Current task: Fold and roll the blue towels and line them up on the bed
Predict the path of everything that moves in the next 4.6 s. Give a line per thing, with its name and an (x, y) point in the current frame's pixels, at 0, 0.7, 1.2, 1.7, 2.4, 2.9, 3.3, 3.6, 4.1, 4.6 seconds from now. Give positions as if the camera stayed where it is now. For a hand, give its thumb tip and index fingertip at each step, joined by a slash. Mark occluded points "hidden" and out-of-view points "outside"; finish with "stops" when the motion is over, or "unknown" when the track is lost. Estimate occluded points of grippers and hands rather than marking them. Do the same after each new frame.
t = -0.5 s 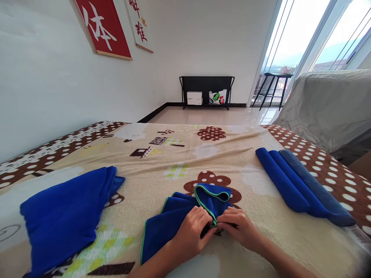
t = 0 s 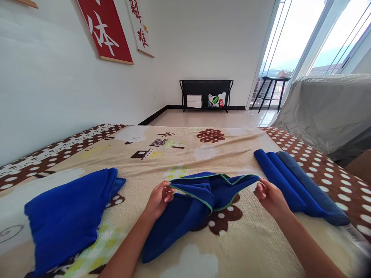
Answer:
blue towel with green trim: (194, 199) (201, 191) (205, 206) (215, 240) (201, 214) (201, 213) (202, 212) (207, 216) (204, 217) (204, 218)
left hand: (172, 183)/(169, 185) (153, 177)/(151, 179) unknown
right hand: (258, 178)/(261, 184) (283, 177)/(284, 179) unknown

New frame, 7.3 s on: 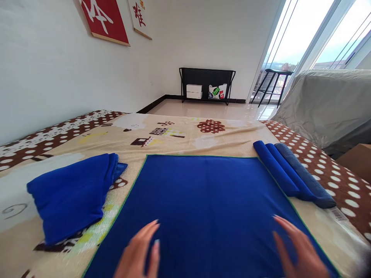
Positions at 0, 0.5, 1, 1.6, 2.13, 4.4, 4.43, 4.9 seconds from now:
blue towel with green trim: (208, 210) (208, 207) (207, 208) (204, 207) (205, 204) (205, 206) (205, 206) (216, 207)
left hand: (167, 241)/(168, 215) (188, 246)/(190, 220) (176, 230)/(182, 205) (176, 164)/(174, 158) (161, 161)/(157, 156) (208, 156)/(207, 156) (208, 156)/(207, 157) (201, 142)/(202, 143)
right hand: (262, 236)/(261, 215) (240, 243)/(242, 217) (251, 226)/(249, 204) (228, 164)/(228, 159) (249, 162)/(249, 158) unknown

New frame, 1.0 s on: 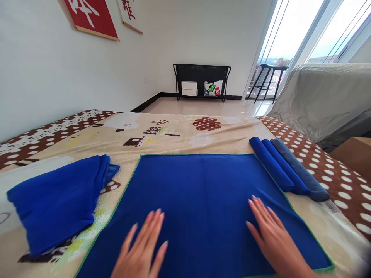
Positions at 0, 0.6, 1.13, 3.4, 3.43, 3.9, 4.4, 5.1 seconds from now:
blue towel with green trim: (203, 207) (201, 205) (202, 202) (202, 204) (202, 204) (213, 205) (241, 166) (215, 163)
left hand: (171, 231)/(177, 205) (171, 163)/(169, 157) (155, 161)/(152, 155) (204, 154)/(203, 154) (204, 154)/(203, 154) (196, 140)/(197, 141) (134, 95)/(129, 95) (115, 102)/(105, 99)
right hand: (248, 223)/(246, 200) (224, 161)/(225, 156) (245, 159)/(246, 154) unknown

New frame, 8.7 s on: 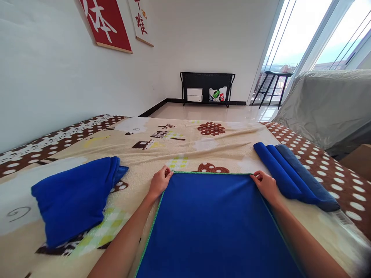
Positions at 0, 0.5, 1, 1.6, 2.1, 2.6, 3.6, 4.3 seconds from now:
blue towel with green trim: (216, 221) (215, 221) (209, 210) (213, 213) (210, 211) stops
left hand: (173, 172)/(170, 175) (174, 173)/(171, 174) (168, 165)/(167, 166) (185, 168)/(189, 159) (198, 175)/(196, 166) (175, 177)/(172, 168) (207, 254)/(212, 227) outside/(147, 260)
right hand: (251, 173)/(254, 178) (252, 174)/(256, 178) (242, 163)/(246, 168) (237, 162)/(233, 157) (210, 175)/(210, 167) (241, 177)/(242, 168) (226, 252)/(216, 227) (294, 273)/(280, 252)

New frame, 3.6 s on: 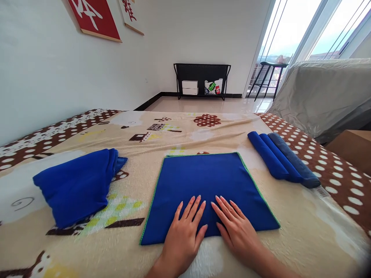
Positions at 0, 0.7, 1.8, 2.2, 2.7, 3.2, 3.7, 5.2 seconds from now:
blue towel with green trim: (207, 192) (206, 193) (210, 209) (212, 217) (212, 214) (213, 215) (212, 218) (211, 222)
left hand: (204, 226)/(208, 204) (139, 251)/(150, 232) (123, 268)/(137, 259) (128, 274)/(133, 267) (135, 258)/(137, 259) (134, 264)/(143, 261) (143, 266)/(141, 264) outside/(169, 264)
right hand: (220, 224)/(211, 204) (278, 236)/(267, 220) (298, 257)/(289, 248) (302, 266)/(294, 257) (290, 243)/(287, 242) (291, 246)/(289, 238) (291, 253)/(287, 246) (251, 264)/(265, 256)

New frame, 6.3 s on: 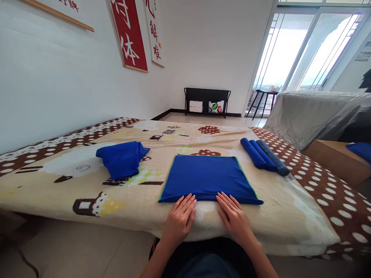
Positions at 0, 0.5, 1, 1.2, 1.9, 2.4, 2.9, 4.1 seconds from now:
left hand: (193, 212)/(200, 200) (164, 206)/(170, 199) (159, 203)/(163, 197) (157, 201)/(161, 198) (155, 202)/(157, 207) (186, 202)/(191, 196) (207, 214)/(217, 201) (188, 196)/(186, 186)
right hand: (220, 210)/(215, 196) (256, 211)/(251, 201) (258, 206)/(255, 201) (260, 206)/(256, 202) (262, 207)/(258, 207) (246, 206)/(241, 201) (222, 210)/(214, 201) (228, 199)/(231, 188)

